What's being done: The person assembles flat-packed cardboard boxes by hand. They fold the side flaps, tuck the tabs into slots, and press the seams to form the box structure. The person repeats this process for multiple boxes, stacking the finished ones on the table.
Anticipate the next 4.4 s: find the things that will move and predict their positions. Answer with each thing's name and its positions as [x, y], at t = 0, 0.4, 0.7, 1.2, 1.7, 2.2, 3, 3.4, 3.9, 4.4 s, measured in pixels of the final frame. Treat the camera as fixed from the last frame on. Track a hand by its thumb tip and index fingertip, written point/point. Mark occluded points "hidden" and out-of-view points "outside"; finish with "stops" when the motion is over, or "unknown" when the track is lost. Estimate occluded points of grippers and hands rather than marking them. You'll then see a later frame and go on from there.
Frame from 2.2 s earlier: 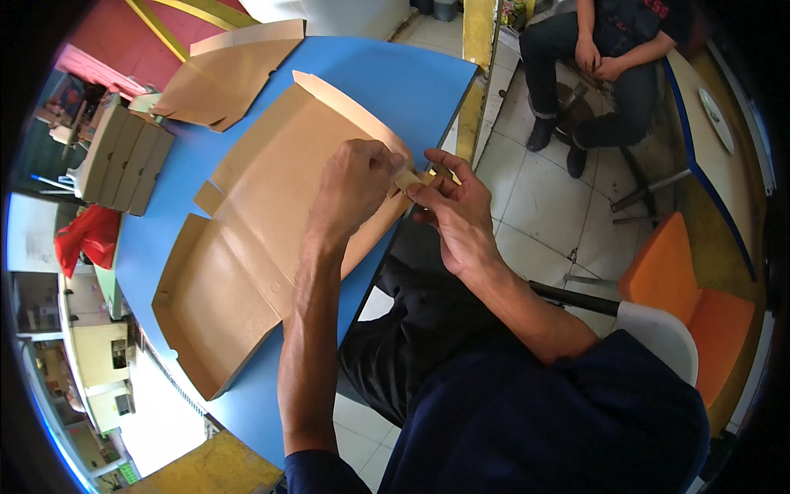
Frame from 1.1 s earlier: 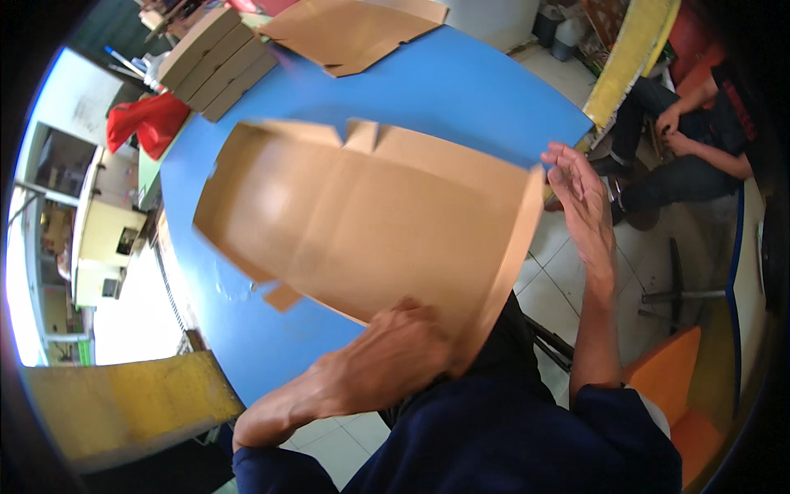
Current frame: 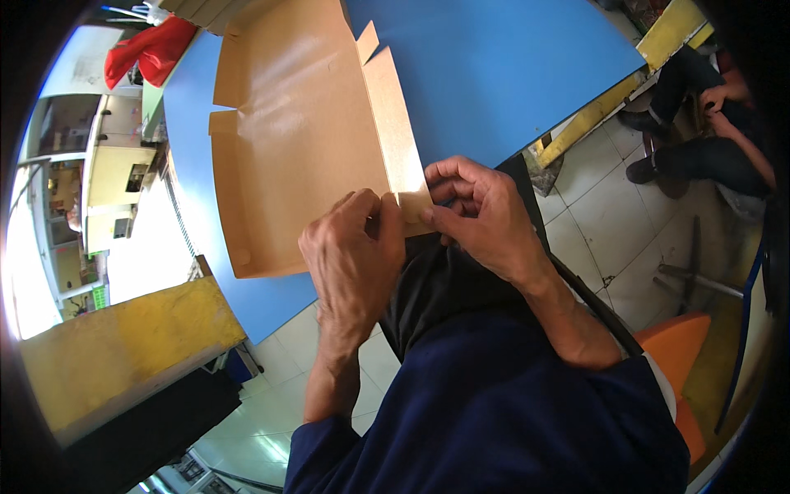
brown cardboard box: [309, 142] [314, 131] [321, 125] [318, 123] [307, 121] [339, 112] [383, 163] [382, 142] [366, 130] [345, 77]
left hand: [385, 198]/[375, 225] [377, 203]/[369, 223] [376, 201]/[377, 211] [395, 211]/[393, 205] [390, 195]/[388, 188] [287, 162]/[264, 145] [295, 162]/[307, 180] [296, 134]/[308, 149] [282, 173]/[290, 171] [278, 129]/[268, 102]
right hand: [422, 209]/[426, 179] [403, 218]/[406, 172] [403, 211]/[408, 166] [421, 195]/[420, 141] [399, 181]/[412, 118] [416, 80]/[428, 31] [463, 118]/[469, 92] [447, 70]/[469, 47] [457, 88]/[456, 61] [426, 34]/[412, 13]

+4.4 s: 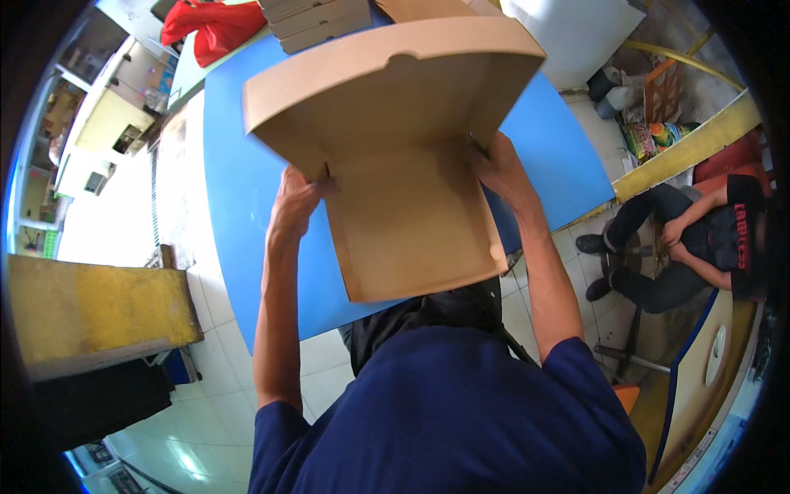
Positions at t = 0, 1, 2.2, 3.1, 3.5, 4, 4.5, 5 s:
brown cardboard box: [401, 161] [386, 116] [371, 114] [431, 134] [452, 119] [484, 112] stops
left hand: [337, 181]/[331, 151] [463, 139]/[453, 141] [439, 142]/[442, 139] [412, 135]/[394, 127] [385, 120]/[383, 123] [415, 147]/[405, 125] [417, 153]/[410, 130] [413, 145]/[406, 133]
right hand: [469, 148]/[464, 126] [466, 146]/[462, 131] [453, 142]/[456, 127] [501, 147]/[504, 147] [525, 135]/[528, 126] [410, 134]/[415, 138] [433, 131]/[439, 134] [434, 142]/[435, 144]

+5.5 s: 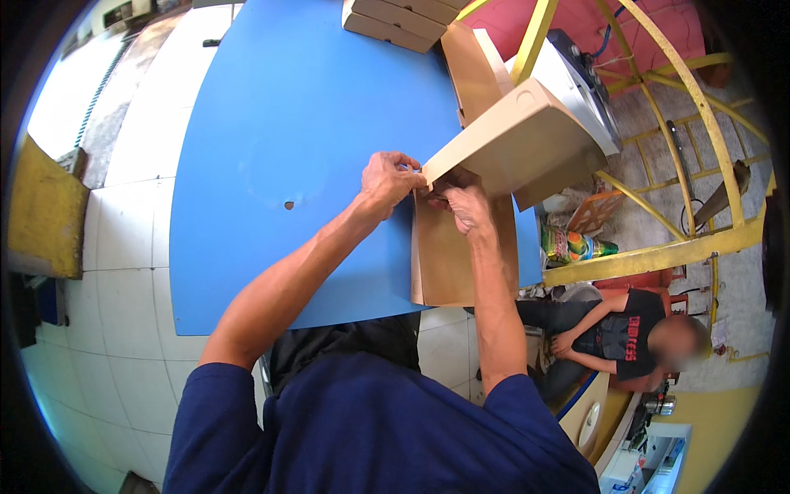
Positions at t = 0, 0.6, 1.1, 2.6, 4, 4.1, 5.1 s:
brown cardboard box: [488, 185] [489, 179] [484, 178] [473, 194] [443, 228] [443, 228] [419, 161]
left hand: [421, 180]/[413, 169] [418, 179]/[408, 165] [417, 175]/[410, 161] [405, 173]/[427, 149] [331, 227]/[357, 170] [329, 247]/[355, 190] [410, 210]/[424, 196]
right hand: [430, 176]/[429, 172] [433, 182]/[429, 175] [428, 182]/[425, 173] [407, 180]/[402, 171] [500, 277]/[515, 240] [492, 285]/[512, 247] [441, 259]/[477, 219]

